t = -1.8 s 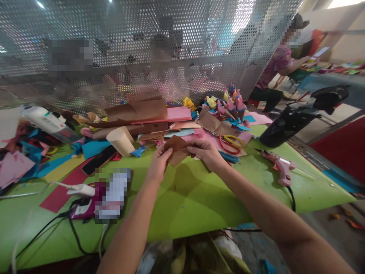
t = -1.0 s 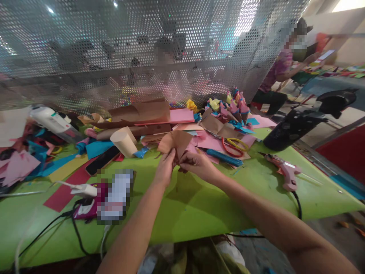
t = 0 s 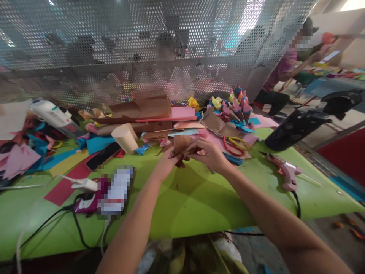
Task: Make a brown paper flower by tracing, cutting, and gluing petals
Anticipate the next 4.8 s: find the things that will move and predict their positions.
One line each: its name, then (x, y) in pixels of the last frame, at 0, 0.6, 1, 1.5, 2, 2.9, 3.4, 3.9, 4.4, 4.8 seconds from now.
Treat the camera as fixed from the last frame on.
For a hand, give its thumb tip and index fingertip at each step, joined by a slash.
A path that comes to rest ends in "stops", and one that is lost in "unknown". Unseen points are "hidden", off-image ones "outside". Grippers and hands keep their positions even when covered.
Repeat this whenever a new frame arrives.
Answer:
folded brown paper piece: (182, 146) (188, 143) (192, 143) (190, 146) (185, 147) (189, 149) (189, 147) (184, 152) (187, 149) (191, 147)
left hand: (187, 155)/(186, 151) (188, 152)/(188, 155) (185, 153)/(188, 153) (184, 151)/(187, 146) (183, 151)/(185, 154) (185, 155)/(189, 140) (186, 151)/(187, 139) (185, 147)/(185, 154) (185, 148)/(189, 154) (191, 151)/(192, 142)
right hand: (187, 154)/(187, 154) (191, 148)/(194, 149) (192, 147)/(198, 150) (190, 148)/(197, 153) (188, 151)/(190, 155) (189, 147)/(191, 155) (190, 148)/(192, 154) (187, 150)/(189, 154) (190, 149)/(193, 153) (190, 147)/(195, 148)

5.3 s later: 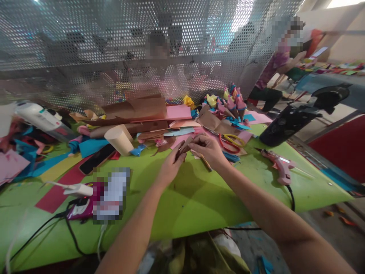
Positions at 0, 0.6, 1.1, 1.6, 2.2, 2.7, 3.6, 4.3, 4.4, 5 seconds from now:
left hand: (186, 153)/(186, 140) (181, 148)/(182, 139) (180, 150)/(182, 148) (186, 152)/(186, 152) (183, 150)/(186, 148) (182, 150)/(181, 151) (177, 147)/(177, 151) (179, 148)/(178, 153) (178, 147)/(178, 153) (179, 147)/(180, 160)
right hand: (187, 144)/(192, 148) (192, 138)/(193, 144) (191, 141)/(194, 146) (192, 141)/(194, 145) (195, 139)/(197, 144) (190, 142)/(194, 147) (189, 142)/(190, 144) (188, 143)/(189, 145) (188, 143)/(189, 144) (184, 147)/(185, 149)

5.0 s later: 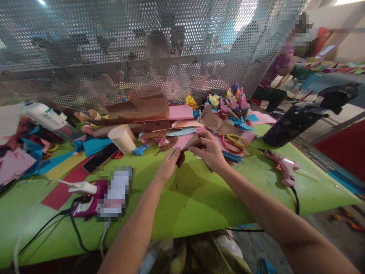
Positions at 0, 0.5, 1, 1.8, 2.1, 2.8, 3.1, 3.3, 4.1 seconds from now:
folded brown paper piece: (187, 146) (187, 146) (187, 148) (186, 145) (186, 145) (186, 140) (186, 142) (188, 146) (188, 157)
left hand: (182, 147)/(183, 160) (184, 147)/(183, 159) (187, 150)/(186, 157) (182, 148)/(187, 156) (186, 151)/(185, 154) (176, 144)/(179, 148) (175, 146)/(176, 148) (181, 148)/(180, 143) (189, 156)/(186, 157)
right hand: (187, 146)/(187, 149) (186, 147)/(186, 150) (183, 151)/(184, 155) (188, 147)/(191, 149) (191, 144)/(194, 145) (196, 138)/(200, 141) (193, 141)/(196, 143) (189, 149)/(191, 150) (186, 157)/(184, 156)

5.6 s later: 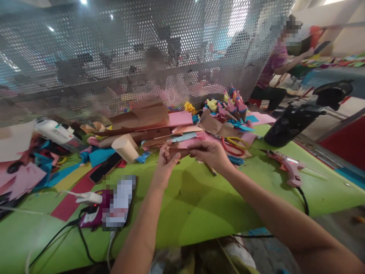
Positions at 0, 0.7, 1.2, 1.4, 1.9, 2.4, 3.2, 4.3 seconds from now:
pink hot glue gun: (290, 166) (290, 166) (290, 166) (290, 166) (290, 166) (290, 166) (289, 163) (211, 138)
left hand: (180, 152)/(172, 144) (179, 155)/(178, 155) (180, 155)/(180, 153) (178, 154)/(177, 154) (171, 151)/(170, 153) (171, 150)/(170, 153) (175, 151)/(172, 152) (176, 154)/(174, 157)
right hand: (188, 153)/(186, 149) (185, 156)/(185, 154) (187, 153)/(190, 154) (195, 144)/(193, 144) (196, 166)/(202, 177) (179, 250)/(168, 227) (288, 170)/(297, 176) (205, 150)/(203, 152)

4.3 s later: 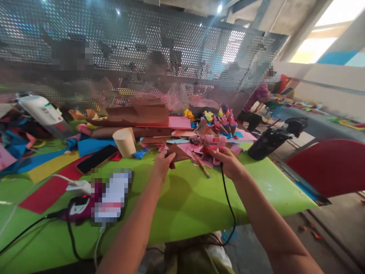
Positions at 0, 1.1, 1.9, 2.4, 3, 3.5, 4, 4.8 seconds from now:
pink hot glue gun: (214, 142) (207, 152) stops
right hand: (209, 151)/(204, 154) (201, 158)/(201, 164) (199, 159)/(205, 165) (200, 159)/(209, 166) (200, 159)/(202, 166) stops

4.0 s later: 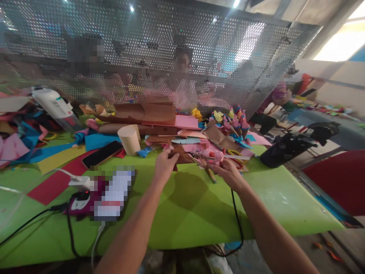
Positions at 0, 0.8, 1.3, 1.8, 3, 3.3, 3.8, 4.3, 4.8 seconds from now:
folded brown paper piece: (182, 155) (180, 154) (179, 153) (175, 151) (178, 153) (178, 153) (176, 152) (167, 147) hidden
pink hot glue gun: (213, 155) (213, 156) (214, 156) (214, 155) (215, 157) (215, 157) (214, 157) (219, 155) (301, 158)
left hand: (179, 155)/(179, 156) (176, 152)/(176, 154) (175, 151)/(175, 152) (173, 149)/(173, 151) (176, 151)/(175, 153) (176, 151)/(175, 153) (174, 150)/(173, 151) (169, 146)/(166, 148) unknown
right hand: (205, 163)/(206, 169) (205, 164)/(207, 170) (205, 165)/(205, 169) (206, 164)/(205, 168) (206, 164)/(212, 171) (206, 164)/(212, 170) (206, 165)/(210, 170) (211, 162)/(212, 168) (281, 160)/(272, 164)

